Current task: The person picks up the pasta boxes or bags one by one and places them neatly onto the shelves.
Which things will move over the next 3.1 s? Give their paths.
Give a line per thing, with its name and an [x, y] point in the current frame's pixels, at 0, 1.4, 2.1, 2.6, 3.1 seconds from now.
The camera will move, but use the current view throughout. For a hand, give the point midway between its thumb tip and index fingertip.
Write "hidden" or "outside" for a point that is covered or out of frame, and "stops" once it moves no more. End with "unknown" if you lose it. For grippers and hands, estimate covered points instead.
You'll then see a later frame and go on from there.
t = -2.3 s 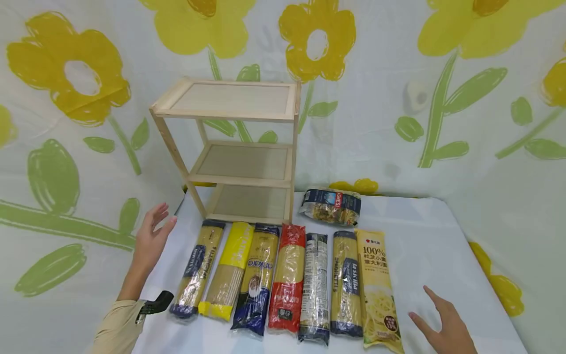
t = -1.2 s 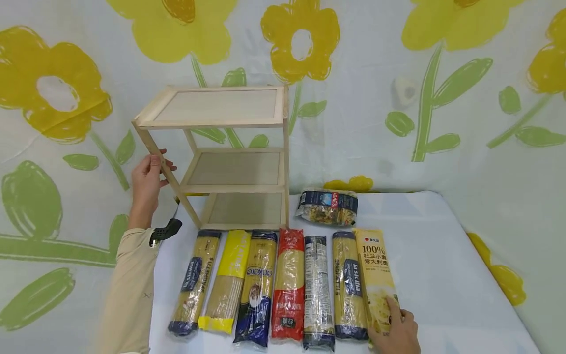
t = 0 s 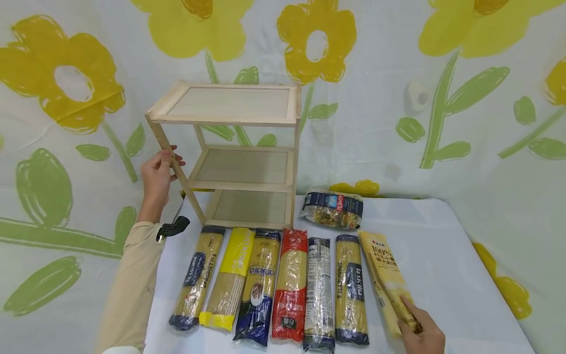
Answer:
pale yellow pasta bag: [389, 282] [389, 209] [373, 150] [346, 120] [322, 101]
right hand: [403, 310] [414, 236] [395, 169] [371, 136] [347, 109]

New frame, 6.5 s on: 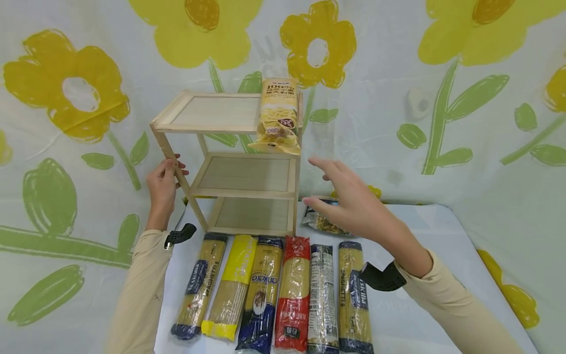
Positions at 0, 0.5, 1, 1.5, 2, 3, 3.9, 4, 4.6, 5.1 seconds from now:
spaghetti bag with navy label: [354, 296] [354, 296] [354, 296] [354, 296] [354, 296] [352, 292] [355, 293] [355, 293] [363, 300] [366, 287]
right hand: [304, 179] [324, 212] [338, 244] [346, 281] [351, 295] [348, 312] [349, 314] [349, 314] [362, 321] [366, 304]

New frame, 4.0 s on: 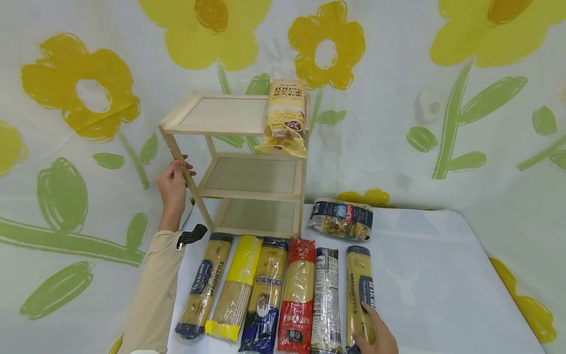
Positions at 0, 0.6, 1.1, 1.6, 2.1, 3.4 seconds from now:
spaghetti bag with navy label: [361, 299] [369, 306] [372, 294] [364, 272] [362, 235] [343, 143]
right hand: [354, 320] [367, 328] [372, 310] [369, 286] [371, 248] [356, 151]

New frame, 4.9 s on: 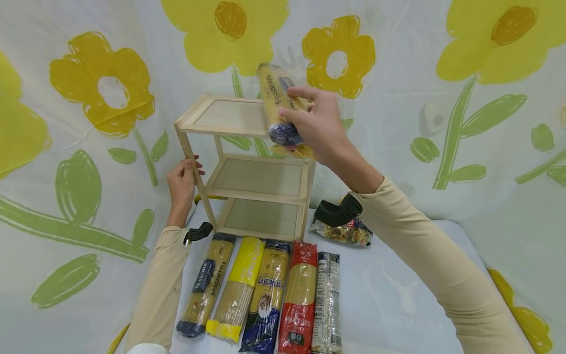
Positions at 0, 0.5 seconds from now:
spaghetti bag with navy label: [281, 103] [266, 108]
right hand: [279, 100] [261, 107]

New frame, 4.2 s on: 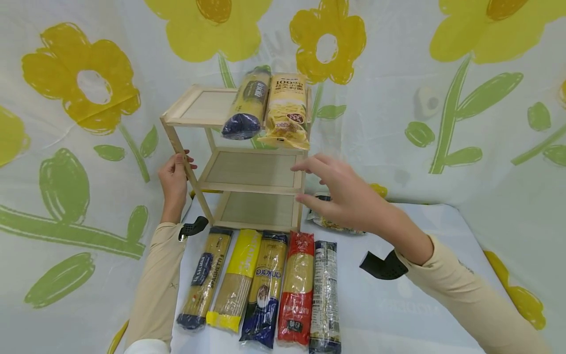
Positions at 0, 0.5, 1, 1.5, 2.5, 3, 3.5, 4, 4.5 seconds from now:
pasta bag with white printed back: [325, 296] [325, 296] [325, 296] [325, 296] [324, 294] [324, 294] [329, 293] [332, 293] [335, 287]
right hand: [292, 185] [310, 215] [326, 250] [328, 285] [320, 313] [316, 311] [322, 309] [325, 308] [329, 306]

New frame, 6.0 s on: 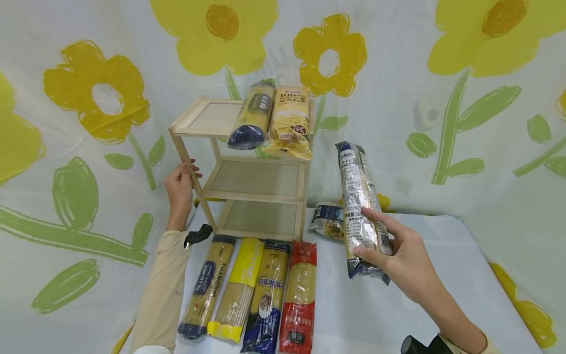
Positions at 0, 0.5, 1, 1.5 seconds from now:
pasta bag with white printed back: [362, 211] [363, 172] [348, 153] [321, 132]
right hand: [357, 229] [359, 187] [346, 167] [317, 141]

